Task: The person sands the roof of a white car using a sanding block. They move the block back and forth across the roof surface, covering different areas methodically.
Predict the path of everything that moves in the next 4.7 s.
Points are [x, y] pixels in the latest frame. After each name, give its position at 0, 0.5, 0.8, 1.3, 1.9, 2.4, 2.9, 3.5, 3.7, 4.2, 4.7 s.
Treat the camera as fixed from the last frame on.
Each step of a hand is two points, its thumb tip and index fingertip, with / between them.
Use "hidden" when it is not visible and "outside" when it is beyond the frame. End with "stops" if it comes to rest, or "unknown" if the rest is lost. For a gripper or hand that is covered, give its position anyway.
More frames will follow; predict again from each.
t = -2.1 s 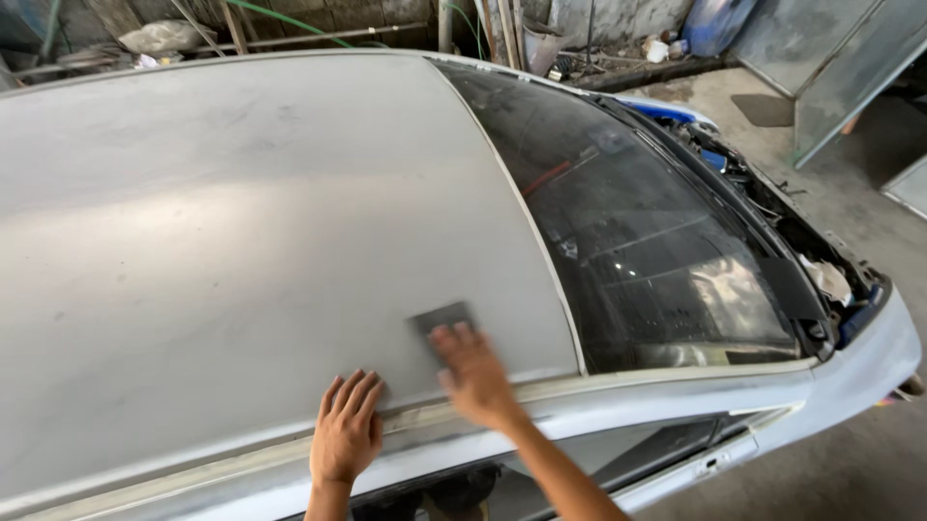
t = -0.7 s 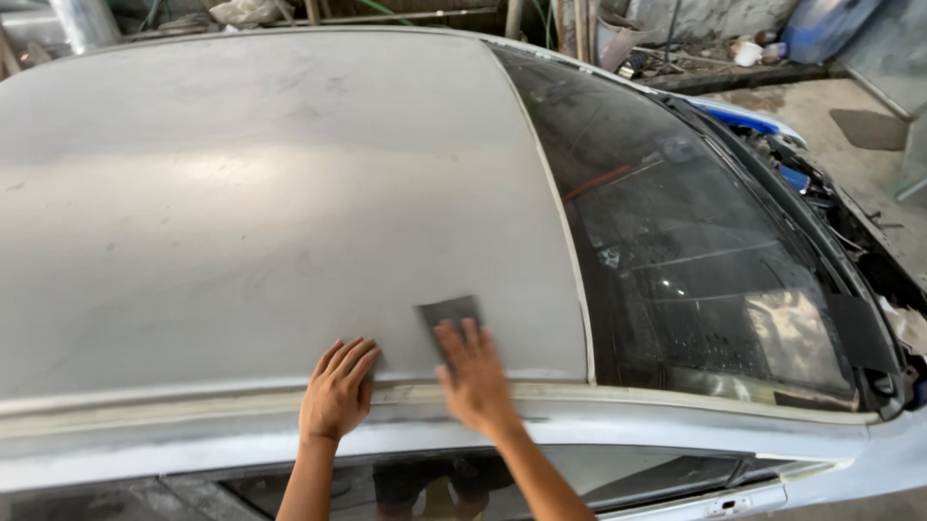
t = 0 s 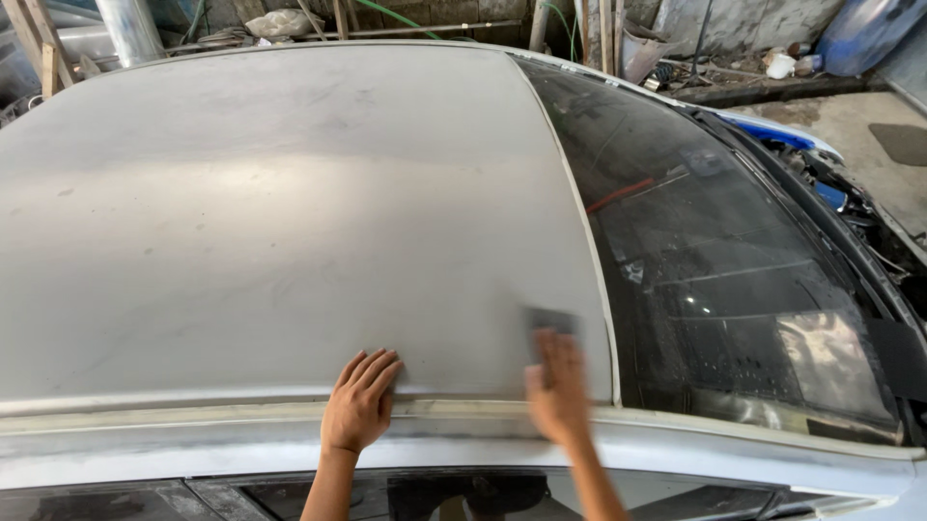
dark gray sandpaper pad: [552, 333] [524, 318] [440, 345] [545, 317] [451, 313] [431, 304] [441, 287] [402, 292] [422, 286] [472, 268] [488, 268]
right hand: [527, 364]/[539, 326] [508, 355]/[516, 316] [440, 387]/[434, 345] [513, 349]/[529, 305] [445, 354]/[443, 316] [438, 331]/[430, 299] [441, 323]/[430, 292] [405, 325]/[391, 295] [438, 304]/[428, 273] [461, 298]/[452, 268] [475, 307]/[470, 274]

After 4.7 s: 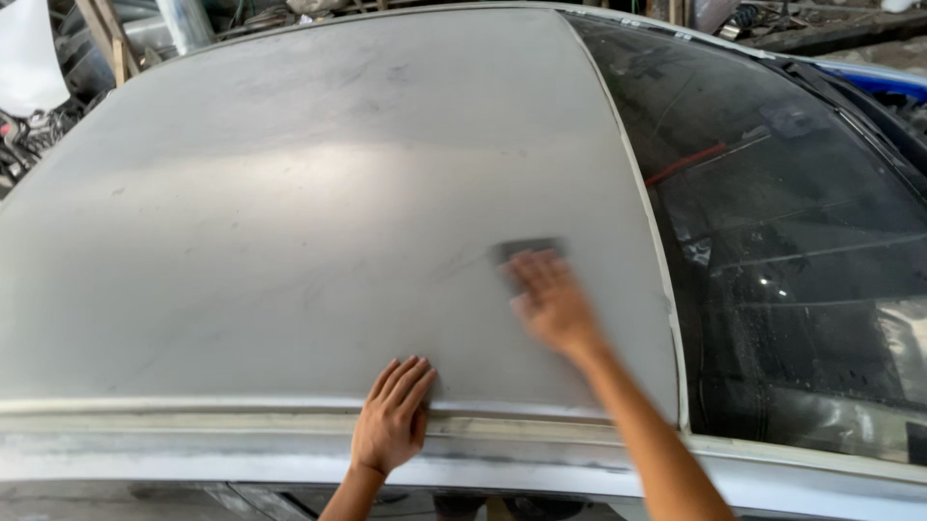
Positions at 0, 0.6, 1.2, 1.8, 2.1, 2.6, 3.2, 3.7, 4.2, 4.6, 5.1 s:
dark gray sandpaper pad: [530, 260] [606, 219] [607, 193] [525, 202] [602, 189] [575, 179] [602, 165] [603, 168] [612, 163] [503, 217] [452, 231]
left hand: [415, 404]/[431, 368] [414, 402]/[433, 369] [413, 404]/[431, 370] [416, 407]/[431, 373] [416, 415]/[432, 381] [417, 417]/[430, 387] [421, 399]/[425, 391] [417, 414]/[428, 398] [438, 398]/[436, 396] [437, 402]/[437, 401] [435, 397]/[435, 389]
right hand: [516, 304]/[510, 268] [583, 241]/[586, 213] [574, 205]/[580, 177] [503, 231]/[506, 197] [556, 209]/[561, 178] [547, 199]/[556, 172] [574, 167]/[585, 143] [565, 170]/[572, 151] [573, 171]/[580, 151] [506, 260]/[495, 230] [457, 269]/[440, 238]

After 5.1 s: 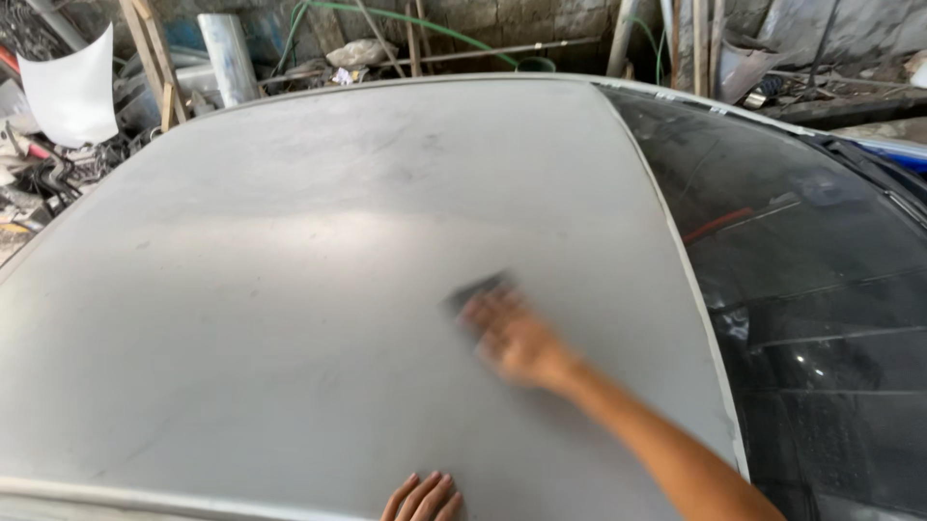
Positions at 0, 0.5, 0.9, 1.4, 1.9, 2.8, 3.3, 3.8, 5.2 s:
dark gray sandpaper pad: [484, 301] [412, 393] [557, 417] [553, 427] [640, 454] [649, 461] [661, 420] [651, 372] [682, 454]
left hand: [453, 493]/[455, 483] [434, 512]/[448, 483] [437, 505]/[453, 462] [542, 482]/[564, 439] outside/[676, 477] outside/[678, 482] [663, 486]/[681, 443] [658, 437]/[670, 398] [673, 514]/[705, 475]
right hand: [487, 344]/[470, 308] [419, 433]/[393, 398] [580, 431]/[592, 412] [601, 453]/[597, 432] [726, 475]/[740, 448] [747, 490]/[766, 462] [749, 495]/[766, 467] [743, 496]/[756, 468] [744, 498]/[757, 469]

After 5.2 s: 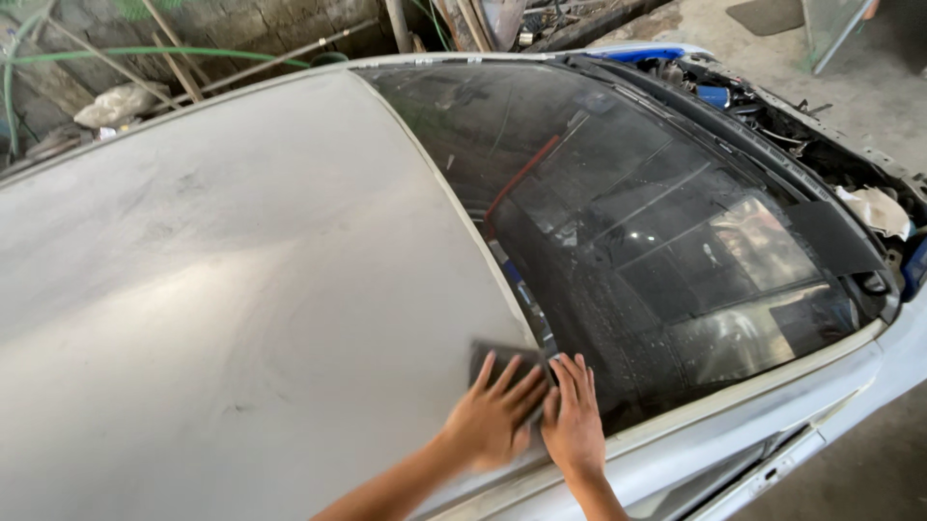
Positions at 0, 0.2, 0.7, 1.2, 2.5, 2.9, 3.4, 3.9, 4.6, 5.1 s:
dark gray sandpaper pad: [507, 376] [364, 266] [351, 263] [327, 260] [419, 289] [457, 345] [467, 315] [466, 388] [263, 429] [308, 418]
left hand: [514, 427]/[529, 384] [402, 281]/[396, 243] [396, 267]/[379, 236] [371, 260]/[352, 230] [450, 325]/[443, 287] [499, 386]/[488, 335] [492, 357]/[489, 314] [485, 454]/[494, 391] [310, 441]/[292, 390] [357, 454]/[342, 399]
right hand: [555, 386]/[557, 359] [551, 389]/[554, 361] [542, 390]/[546, 365] [535, 399]/[540, 370] [537, 396]/[546, 363] [539, 401]/[548, 364] [539, 399]/[550, 364] [536, 386]/[548, 356] [529, 363]/[532, 337] [518, 384]/[516, 359]

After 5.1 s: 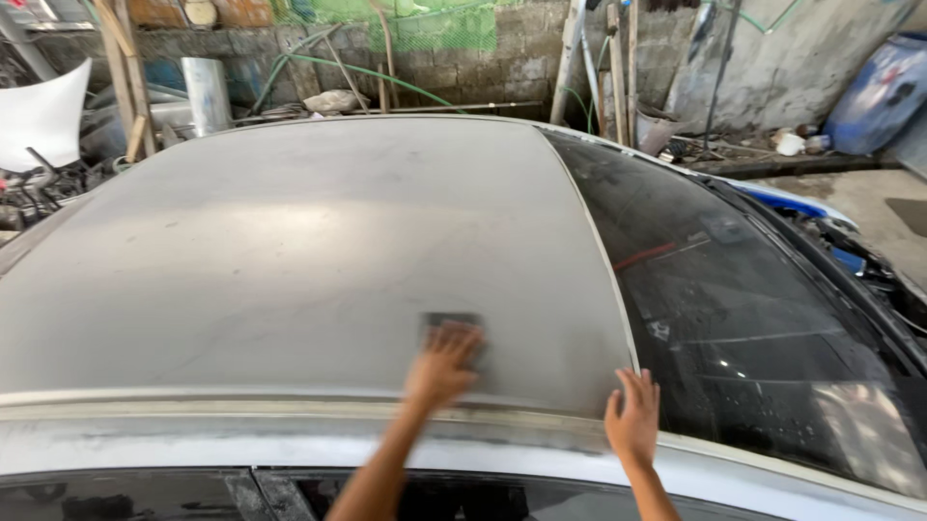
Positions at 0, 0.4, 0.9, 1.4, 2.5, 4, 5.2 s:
dark gray sandpaper pad: [452, 336] [518, 375] [372, 335] [335, 387] [327, 333] [492, 310] [382, 274]
left hand: [473, 378]/[478, 335] [533, 411]/[540, 367] [413, 341]/[390, 310] [385, 399]/[355, 361] [384, 351]/[373, 313] [514, 347]/[513, 307] [419, 290]/[413, 260]
right hand: [613, 388]/[618, 368] [593, 389]/[600, 368] [599, 393]/[603, 375] [602, 403]/[605, 383] stops

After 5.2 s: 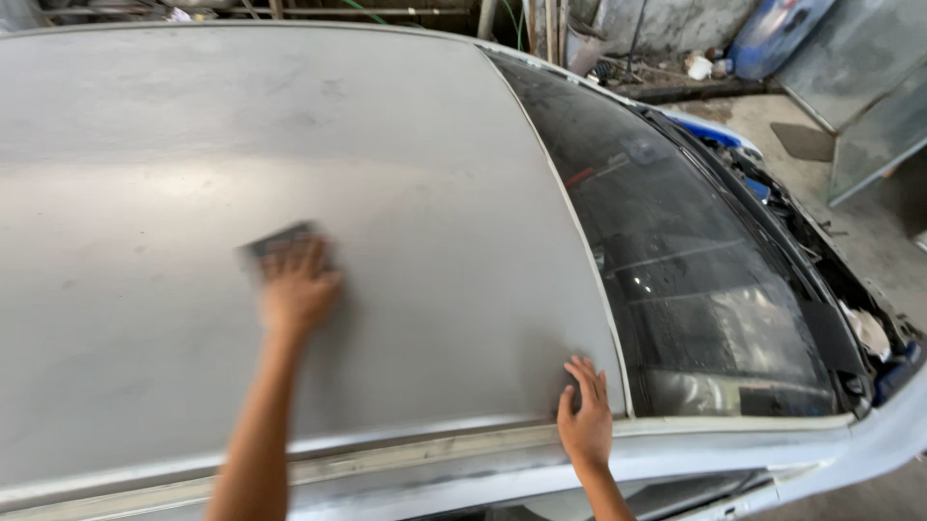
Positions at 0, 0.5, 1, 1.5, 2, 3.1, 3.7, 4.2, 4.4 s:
dark gray sandpaper pad: [287, 253] [368, 251] [438, 248] [491, 282] [506, 302] [499, 354] [524, 326] [546, 356] [537, 355]
left hand: [341, 270]/[328, 231] [406, 285]/[402, 242] [464, 291]/[463, 252] [498, 337]/[510, 296] [510, 344]/[520, 302] [495, 406]/[489, 359] [407, 330]/[406, 294] [374, 344]/[378, 311] [372, 349]/[378, 315]
right hand: [571, 387]/[568, 365] [572, 390]/[569, 368] [572, 395]/[568, 371] [567, 390]/[566, 365] [561, 389]/[562, 367] [515, 390]/[511, 358] [513, 352]/[516, 303] [533, 397]/[534, 336] [511, 406]/[512, 338]

